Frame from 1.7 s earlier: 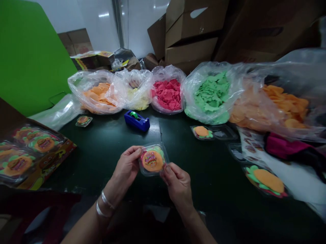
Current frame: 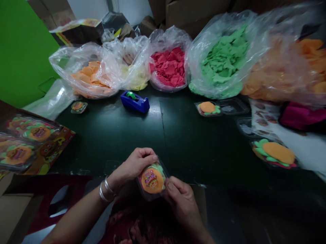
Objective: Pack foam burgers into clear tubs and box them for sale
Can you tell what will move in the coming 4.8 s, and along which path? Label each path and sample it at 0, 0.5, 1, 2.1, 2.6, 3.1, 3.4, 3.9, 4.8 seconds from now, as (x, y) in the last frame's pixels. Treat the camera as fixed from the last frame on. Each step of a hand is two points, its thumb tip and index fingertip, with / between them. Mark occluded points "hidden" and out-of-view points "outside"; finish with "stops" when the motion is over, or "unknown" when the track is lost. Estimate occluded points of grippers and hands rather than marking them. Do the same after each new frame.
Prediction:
clear tub with foam burger: (152, 180) (152, 148) (153, 153) (160, 161) (155, 156) (151, 157) (147, 164) (140, 167) outside
left hand: (163, 157)/(156, 163) (152, 128)/(148, 133) (150, 130)/(147, 137) (148, 151)/(149, 153) (156, 134)/(153, 142) (149, 135)/(147, 145) (145, 141)/(143, 152) (137, 144)/(135, 155) (168, 224)/(174, 229)
right hand: (168, 180)/(174, 197) (155, 161)/(155, 170) (155, 168)/(153, 178) (174, 155)/(183, 169) (165, 147)/(171, 159) (160, 146)/(165, 159) (155, 152)/(164, 162) (146, 154)/(155, 166) (173, 224)/(176, 237)

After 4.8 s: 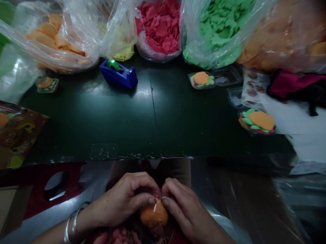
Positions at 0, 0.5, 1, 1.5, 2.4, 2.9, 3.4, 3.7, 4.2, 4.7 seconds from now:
clear tub with foam burger: (154, 214) (148, 217) (170, 191) (184, 214) (187, 207) (219, 221) (164, 126) (108, 122) (99, 108) (113, 112)
left hand: (157, 198)/(162, 200) (151, 197)/(154, 205) (172, 181)/(179, 183) (194, 207)/(194, 210) (193, 197)/(192, 198) (228, 201)/(213, 193) (154, 116)/(151, 104) (103, 119)/(105, 105) (90, 105)/(91, 94) (110, 111)/(108, 105)
right hand: (162, 195)/(165, 205) (156, 197)/(158, 208) (179, 180)/(180, 188) (191, 207)/(191, 212) (196, 205)/(196, 214) (251, 231)/outside (185, 125)/(183, 139) (141, 129)/(145, 136) (111, 100)/(113, 104) (118, 110)/(118, 104)

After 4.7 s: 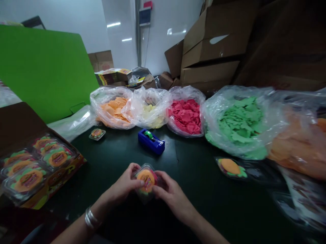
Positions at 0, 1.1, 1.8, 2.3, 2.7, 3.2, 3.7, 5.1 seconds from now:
clear tub with foam burger: (146, 182) (140, 178) (140, 184) (152, 207) (150, 208) (118, 163) (103, 142) (103, 142)
clear tub with foam burger: (231, 167) (231, 167) (231, 167) (231, 167) (231, 167) (231, 167) (201, 184) (178, 213)
left hand: (145, 181)/(141, 169) (139, 176)/(142, 168) (141, 187)/(139, 168) (142, 204)/(149, 184) (150, 213)/(147, 182) unknown
right hand: (153, 184)/(151, 173) (158, 141)/(159, 145) (154, 189)/(160, 197) (161, 206)/(156, 203) (166, 224)/(164, 219) (235, 184)/(222, 159) (226, 206)/(199, 169) (198, 240)/(194, 223)

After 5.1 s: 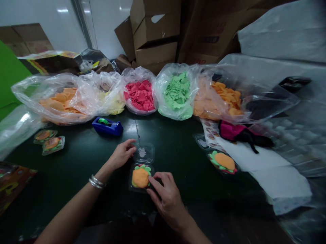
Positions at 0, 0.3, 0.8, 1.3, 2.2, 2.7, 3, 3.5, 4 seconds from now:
clear tub with foam burger: (141, 177) (140, 179) (140, 179) (137, 180) (139, 182) (138, 195) (141, 189) (124, 176) (127, 184)
left hand: (136, 148)/(137, 142) (131, 150)/(134, 142) (125, 188)/(142, 173) (125, 195)/(137, 179) (132, 167)/(129, 172) (135, 174)/(132, 180) (140, 171)/(142, 172) (118, 165)/(115, 168) (117, 175)/(116, 180)
right hand: (151, 187)/(147, 177) (145, 191)/(148, 174) (140, 191)/(150, 162) (138, 190)/(137, 166) (153, 178)/(153, 168) (147, 176)/(158, 190) (147, 169)/(158, 181) (127, 161)/(137, 169) (138, 174)/(147, 189)

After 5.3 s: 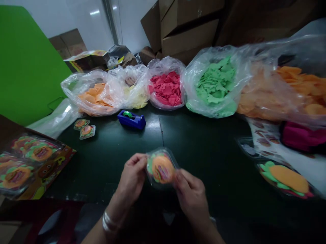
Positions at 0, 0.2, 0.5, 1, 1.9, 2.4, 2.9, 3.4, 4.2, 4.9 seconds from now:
clear tub with foam burger: (162, 169) (171, 203) (173, 219) (167, 212) (187, 198) (164, 193) (132, 170) (125, 161) (124, 156) (124, 168)
left hand: (149, 159)/(147, 161) (156, 190)/(155, 190) (159, 199)/(161, 200) (172, 187)/(169, 190) (171, 210)/(170, 223) (151, 186)/(155, 167) (132, 166)/(131, 150) (123, 158)/(125, 150) (121, 152)/(122, 147) (126, 166)/(125, 153)
right hand: (176, 175)/(179, 193) (186, 210)/(185, 229) (190, 221)/(190, 242) (184, 211)/(192, 234) (202, 216)/(197, 233) (180, 198)/(183, 220) (142, 183)/(150, 199) (134, 113)/(137, 117) (138, 121)/(140, 123) (133, 166)/(143, 167)

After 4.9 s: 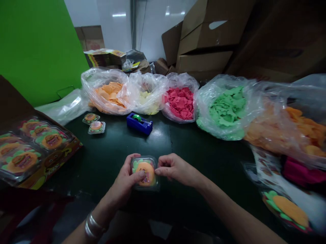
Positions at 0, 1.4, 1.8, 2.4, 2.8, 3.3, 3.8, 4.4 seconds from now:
clear tub with foam burger: (145, 174) hidden hidden (91, 133) stops
clear tub with leafy foam burger: (288, 212) (288, 212) (288, 212) (202, 190) (196, 192) (195, 194) (200, 196) (199, 192)

